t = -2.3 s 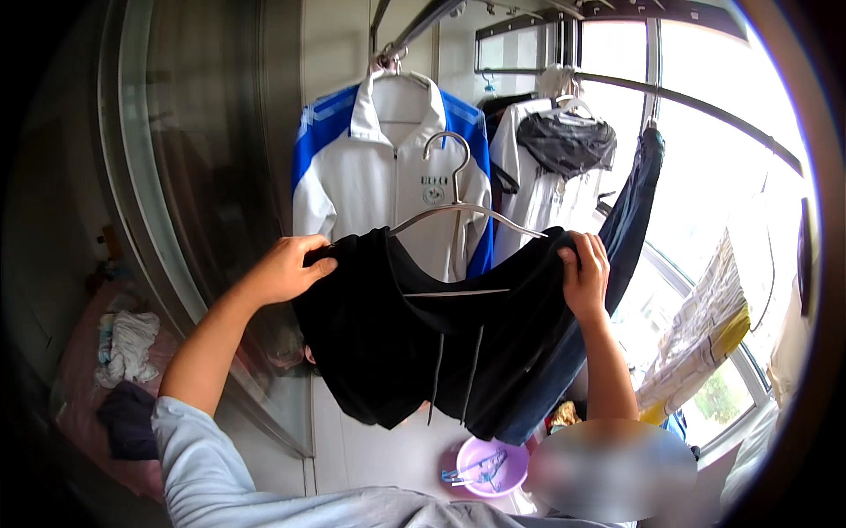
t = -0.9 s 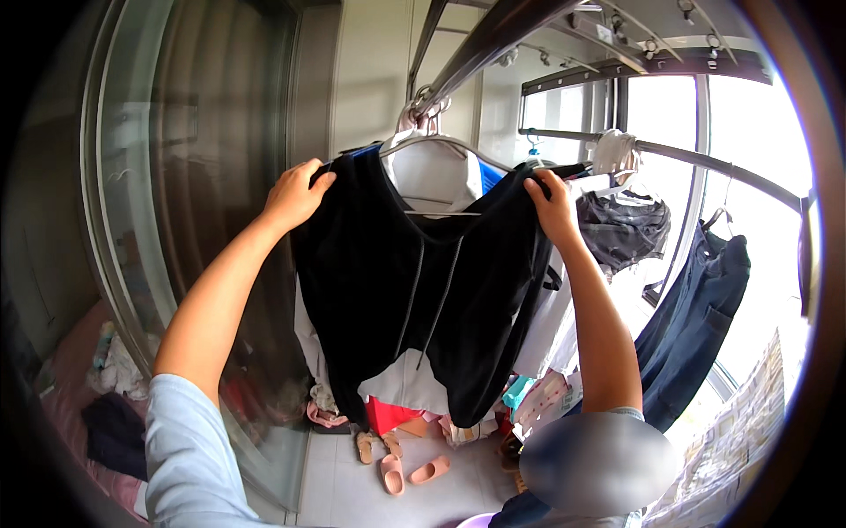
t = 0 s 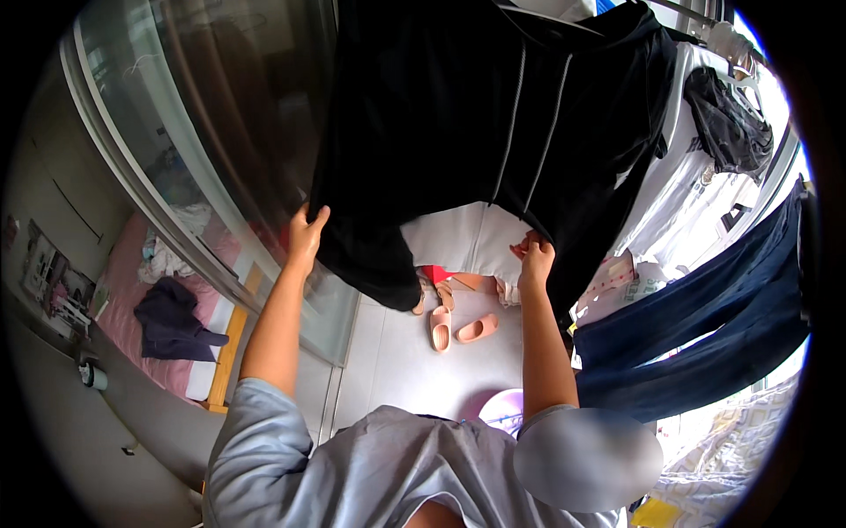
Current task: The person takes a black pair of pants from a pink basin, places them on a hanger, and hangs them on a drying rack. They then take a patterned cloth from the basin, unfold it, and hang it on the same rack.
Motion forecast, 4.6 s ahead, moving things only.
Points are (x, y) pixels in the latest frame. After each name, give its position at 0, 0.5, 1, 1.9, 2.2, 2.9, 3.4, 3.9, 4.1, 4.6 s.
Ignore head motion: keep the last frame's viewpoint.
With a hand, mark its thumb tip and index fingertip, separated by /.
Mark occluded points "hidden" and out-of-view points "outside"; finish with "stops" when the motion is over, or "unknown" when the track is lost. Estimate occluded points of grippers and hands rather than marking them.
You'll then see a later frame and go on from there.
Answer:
black drawstring pants: (469, 132) (464, 157) (461, 182) (409, 227) (408, 218) (457, 134) (462, 121) (495, 150) (497, 155) (510, 158)
left hand: (332, 210)/(328, 205) (363, 268)/(362, 256) (367, 312)/(370, 304) (382, 385)/(389, 386) (363, 365)/(369, 368) (355, 356)/(348, 349) (507, 207)/(505, 204) (467, 206)/(470, 210) (486, 243)/(485, 241) (499, 283)/(498, 282)
right hand: (519, 237)/(513, 235) (439, 265)/(441, 262) (444, 307)/(443, 301) (414, 370)/(415, 368) (429, 364)/(430, 356) (519, 284)/(528, 277) (594, 180)/(596, 179) (632, 236)/(632, 243) (610, 253)/(606, 250) (579, 305)/(577, 303)

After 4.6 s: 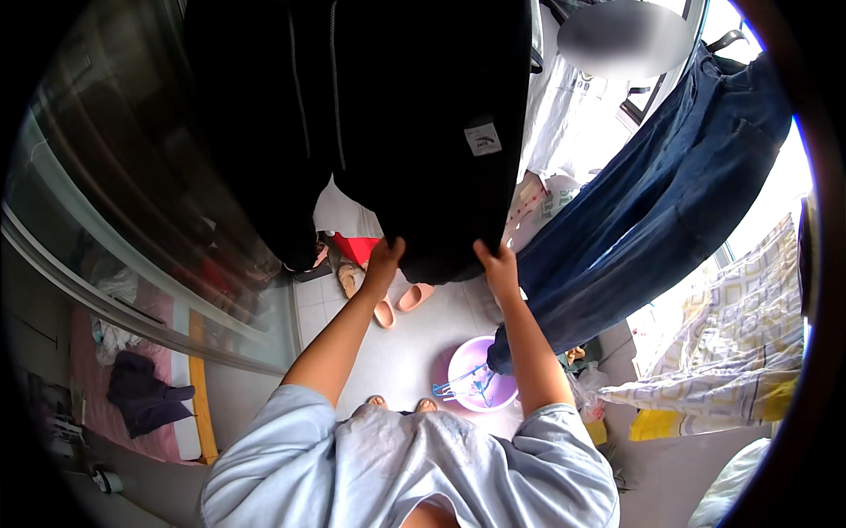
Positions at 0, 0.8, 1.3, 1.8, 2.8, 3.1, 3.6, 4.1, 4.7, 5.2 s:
black drawstring pants: (377, 119) (419, 113) (412, 151) (426, 213) (435, 243) (445, 252) (377, 124) stops
left hand: (396, 242)/(397, 242) (434, 303)/(433, 295) (420, 347)/(418, 341) (398, 351)/(409, 352) (395, 373)/(393, 376) (392, 363)/(388, 364) (374, 402)/(373, 403) (383, 453)/(380, 454) (425, 491)/(421, 490) (430, 458)/(428, 459)
right hand: (484, 237)/(483, 236) (359, 224)/(354, 218) (371, 267)/(371, 257) (443, 344)/(435, 345) (440, 381)/(452, 376) (435, 375)/(442, 370) (430, 432)/(441, 428) (412, 510)/(414, 509) (438, 512)/(437, 512) (447, 460)/(455, 457)

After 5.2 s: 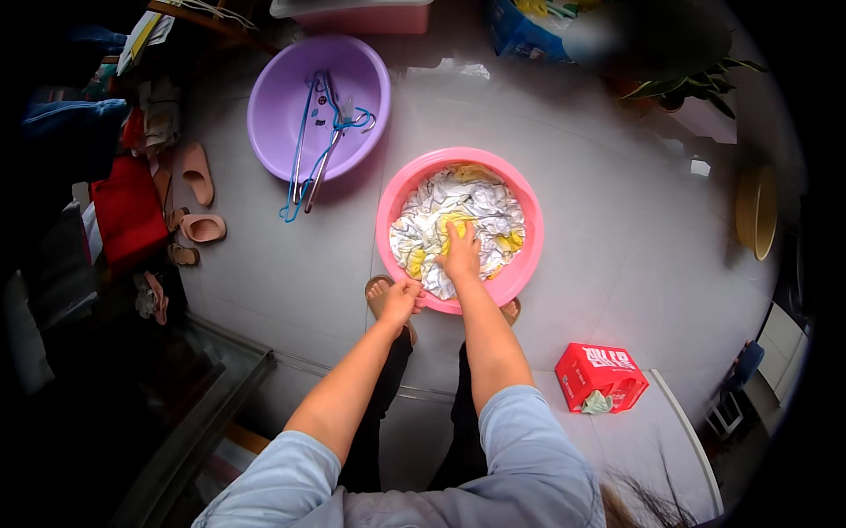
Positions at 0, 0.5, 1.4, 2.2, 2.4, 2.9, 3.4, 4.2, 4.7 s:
white and yellow patterned cloth: (456, 228) (450, 254) (462, 254) (454, 243) (461, 259) outside hidden hidden hidden
left hand: (418, 283)/(421, 287) (446, 306)/(437, 295) (450, 322)/(445, 306) (427, 312)/(427, 298) (460, 406)/(475, 392) unknown
right hand: (450, 249)/(453, 232) (469, 347)/(481, 346) (494, 354)/(505, 349) (494, 301)/(511, 290) (535, 300)/(544, 297) (528, 345)/(545, 311) (502, 441)/(496, 411) unknown

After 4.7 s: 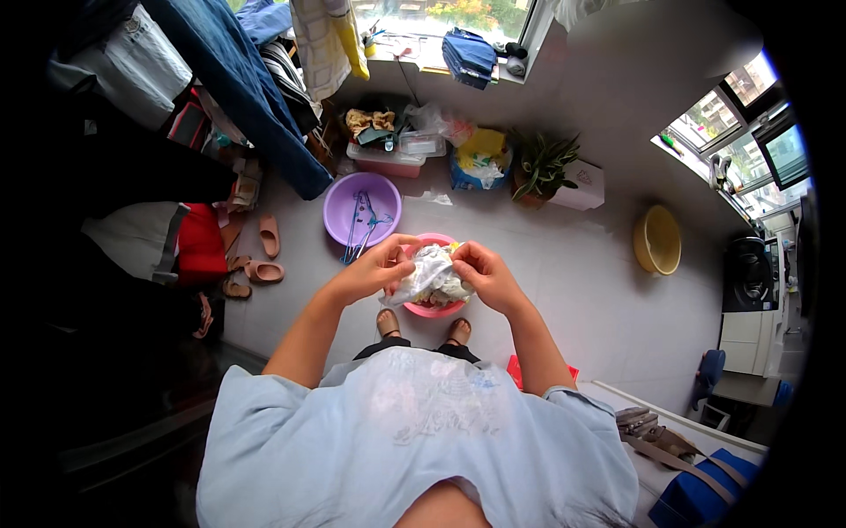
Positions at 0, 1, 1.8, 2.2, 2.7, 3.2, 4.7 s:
white and yellow patterned cloth: (431, 275) (451, 262) (452, 285) (450, 291) (442, 273) (431, 257) (441, 253)
left hand: (416, 269)/(421, 246) (417, 203)/(414, 203) (453, 244)/(454, 228) (459, 224)/(453, 224) (436, 208)/(427, 212) (364, 178)/(346, 177) (378, 208)/(361, 208)
right hand: (453, 266)/(453, 267) (493, 233)/(494, 236) (479, 245)/(487, 240) (447, 260)/(453, 253) (435, 271)/(436, 269) (492, 264)/(491, 264) (523, 197)/(526, 203)

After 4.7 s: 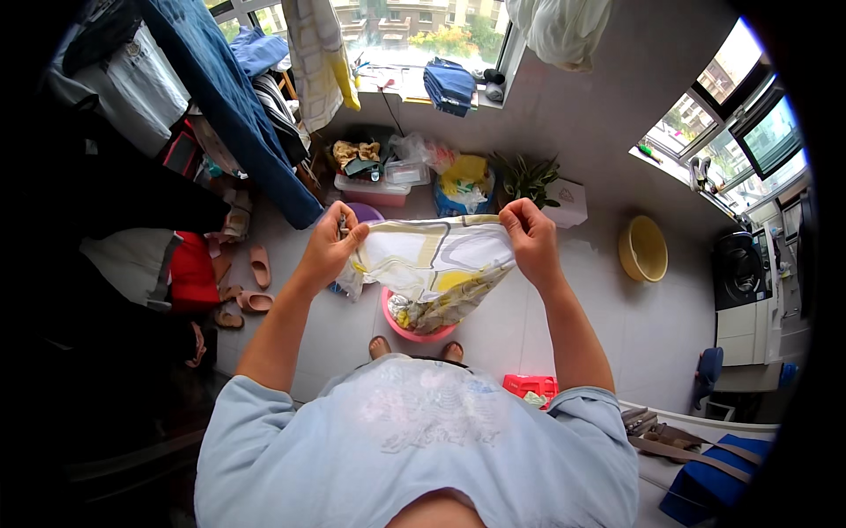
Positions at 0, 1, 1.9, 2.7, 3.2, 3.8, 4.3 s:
white and yellow patterned cloth: (430, 268) (443, 287) (421, 257) (430, 256) (435, 261) (436, 250) (445, 254)
left hand: (369, 229)/(354, 229) (451, 233)/(444, 220) (374, 160)/(374, 170) (327, 159)/(337, 163) (362, 200)/(356, 188) (357, 180)/(354, 174) (392, 189)/(395, 184)
right hand: (503, 213)/(506, 219) (457, 226)/(460, 222) (473, 300)/(478, 291) (557, 252)/(557, 251) (554, 204)/(555, 217) (552, 176)/(554, 187) (536, 179)/(541, 192)

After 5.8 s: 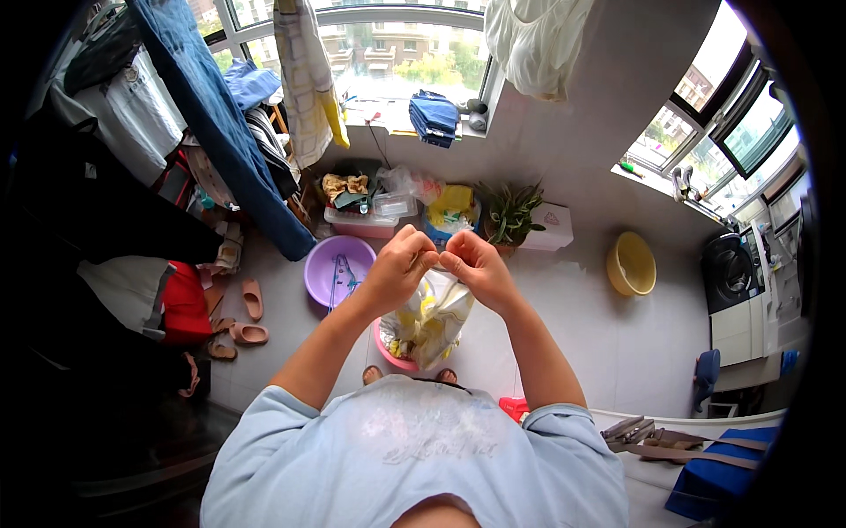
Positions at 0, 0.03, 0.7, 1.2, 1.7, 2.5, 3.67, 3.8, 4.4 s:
white and yellow patterned cloth: (427, 314) (427, 316) (403, 292) (424, 277) (439, 299) (444, 305) (430, 334) (428, 330) (392, 313)
left hand: (434, 254)/(431, 254) (433, 253)/(428, 255) (330, 209)/(337, 224) (346, 221)/(355, 239) (348, 231)/(345, 231) (398, 253)/(394, 246) (432, 285)/(428, 286) (424, 276)/(419, 282) (344, 258)/(348, 273)
right hand: (441, 255)/(451, 264) (441, 259)/(450, 271) (472, 281)/(470, 288) (490, 279)/(481, 264) (536, 233)/(531, 231) (510, 245)/(506, 243) (442, 302)/(449, 300) (439, 318)/(446, 317) (440, 324)/(443, 318)

